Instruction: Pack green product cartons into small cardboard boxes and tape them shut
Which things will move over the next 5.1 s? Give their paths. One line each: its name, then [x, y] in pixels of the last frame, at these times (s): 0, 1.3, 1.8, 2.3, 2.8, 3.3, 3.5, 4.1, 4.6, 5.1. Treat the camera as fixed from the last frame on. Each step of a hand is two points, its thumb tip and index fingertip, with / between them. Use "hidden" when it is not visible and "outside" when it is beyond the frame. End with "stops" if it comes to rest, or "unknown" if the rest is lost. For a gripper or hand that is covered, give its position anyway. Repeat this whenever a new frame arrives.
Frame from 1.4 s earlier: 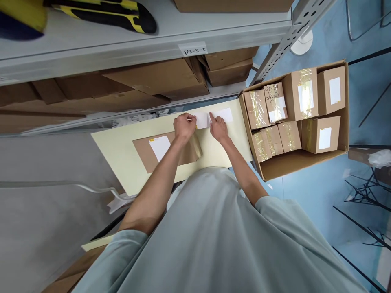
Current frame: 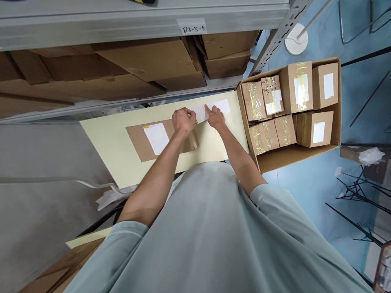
white shipping label: [198, 113] [188, 127] [159, 169] [90, 153] outside outside outside outside [52, 199] [88, 177]
left hand: [191, 113]/[193, 114] [170, 125]/[172, 130] [133, 157]/[143, 157] [74, 211]/[99, 196] [1, 237]/[41, 217] outside/[5, 223] outside/[2, 223] [64, 169]/[64, 171] outside [72, 190]/[103, 180]
right hand: [212, 117]/[206, 105] [212, 115]/[208, 103] [160, 175]/[178, 170] [88, 175]/[123, 171] outside/[67, 196] [10, 204]/[54, 182] outside/[14, 214] [4, 221]/[22, 219] [44, 206]/[76, 202] [102, 197]/[112, 197]

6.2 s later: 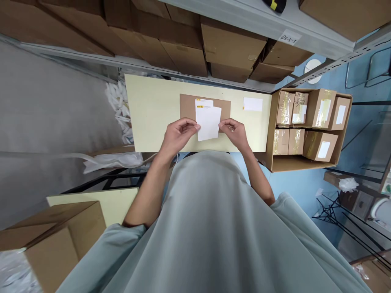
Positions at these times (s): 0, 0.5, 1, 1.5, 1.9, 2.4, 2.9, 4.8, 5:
small brown cardboard box: [205, 111] [205, 111] [205, 111] [205, 111] [205, 111] [205, 111] [205, 111] [209, 109] [244, 118]
white shipping label: [208, 123] [206, 113] [207, 112] [207, 113] [207, 112] [206, 114] [206, 114] [210, 108] [244, 118]
left hand: [203, 127]/[195, 128] [196, 115]/[194, 115] [197, 116]/[195, 115] [197, 116]/[196, 115] [197, 117]/[196, 117] [202, 121]/[197, 117] [202, 112]/[194, 116] [193, 118]/[189, 107] [231, 123]/[231, 109]
right hand: [217, 122]/[220, 126] [211, 112]/[214, 117] [210, 110]/[214, 117] [211, 111]/[214, 117] [213, 113]/[214, 118] [211, 117]/[214, 116] [206, 105]/[214, 114] [230, 134]/[233, 127] [256, 148]/[257, 141]

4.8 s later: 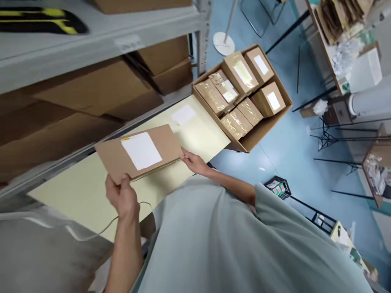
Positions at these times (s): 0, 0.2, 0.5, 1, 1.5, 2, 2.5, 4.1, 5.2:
small brown cardboard box: [141, 153] [178, 135] [243, 121] [258, 114] stops
white shipping label: [142, 151] [181, 133] [243, 121] [259, 112] stops
left hand: [130, 175]/[119, 168] [164, 152]/[153, 139] [228, 124]/[226, 113] [242, 133]/[244, 128] [202, 156]/[202, 156] outside outside [278, 260]/[276, 256] [249, 229]/[249, 228]
right hand: [181, 157]/[180, 148] [210, 149]/[209, 142] [256, 141]/[254, 136] [256, 132]/[258, 133] [223, 131]/[221, 131] outside/[126, 269] outside [280, 272]/[278, 268] [249, 238]/[247, 236]

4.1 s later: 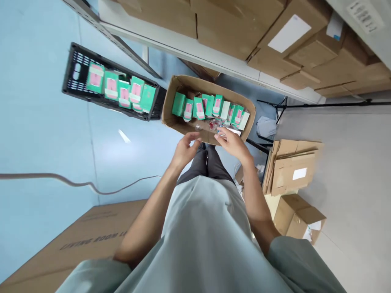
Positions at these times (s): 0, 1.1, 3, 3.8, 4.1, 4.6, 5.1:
green product carton: hidden hidden [233, 136] [269, 280] outside outside outside
left hand: [200, 139]/[200, 136] [204, 129]/[204, 128] [232, 128]/[228, 127] [306, 270]/[293, 260] outside outside outside
right hand: [214, 136]/[213, 129] [215, 119]/[215, 120] [226, 141]/[226, 146] outside/[247, 266] outside outside outside

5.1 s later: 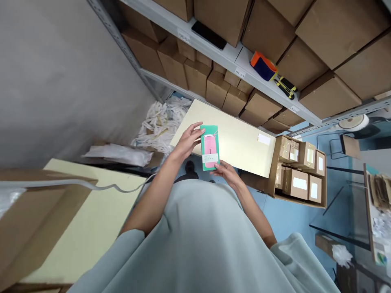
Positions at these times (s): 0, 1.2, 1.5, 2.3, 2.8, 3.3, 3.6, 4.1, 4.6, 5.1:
green product carton: [210, 147] [208, 118] [222, 120] [224, 124] [216, 119] [210, 107] [211, 110] [214, 112] [216, 111] [221, 110]
left hand: [206, 130]/[203, 125] [215, 107]/[211, 102] [223, 109]/[218, 105] [228, 117]/[225, 111] [220, 105]/[221, 108] [215, 100]/[216, 101] [216, 100]/[216, 100] [212, 99]/[214, 101] [218, 104]/[214, 98] [214, 126]/[215, 125]
right hand: [213, 165]/[211, 162] [205, 139]/[209, 138] [219, 136]/[221, 136] [225, 133]/[220, 136] [220, 130]/[213, 134] unknown

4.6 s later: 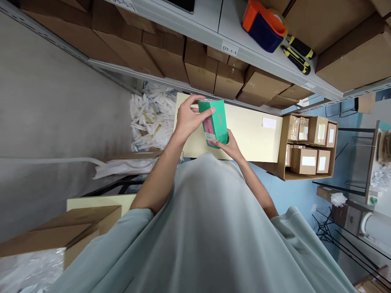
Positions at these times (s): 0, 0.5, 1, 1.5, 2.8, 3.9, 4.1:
green product carton: [214, 124] [218, 120] [217, 129] [202, 146] [201, 139] [184, 112] [186, 112]
left hand: [213, 109]/[206, 98] [215, 140]/[215, 130] [209, 143]/[209, 133] [187, 123]/[196, 133] [177, 135]/[179, 133] [171, 138]/[172, 136] [159, 169]/[163, 165]
right hand: [211, 140]/[218, 130] [220, 133]/[222, 126] [224, 118]/[225, 108] [203, 162]/[204, 153] [211, 129]/[208, 134] [173, 123]/[175, 119] [167, 162]/[166, 159]

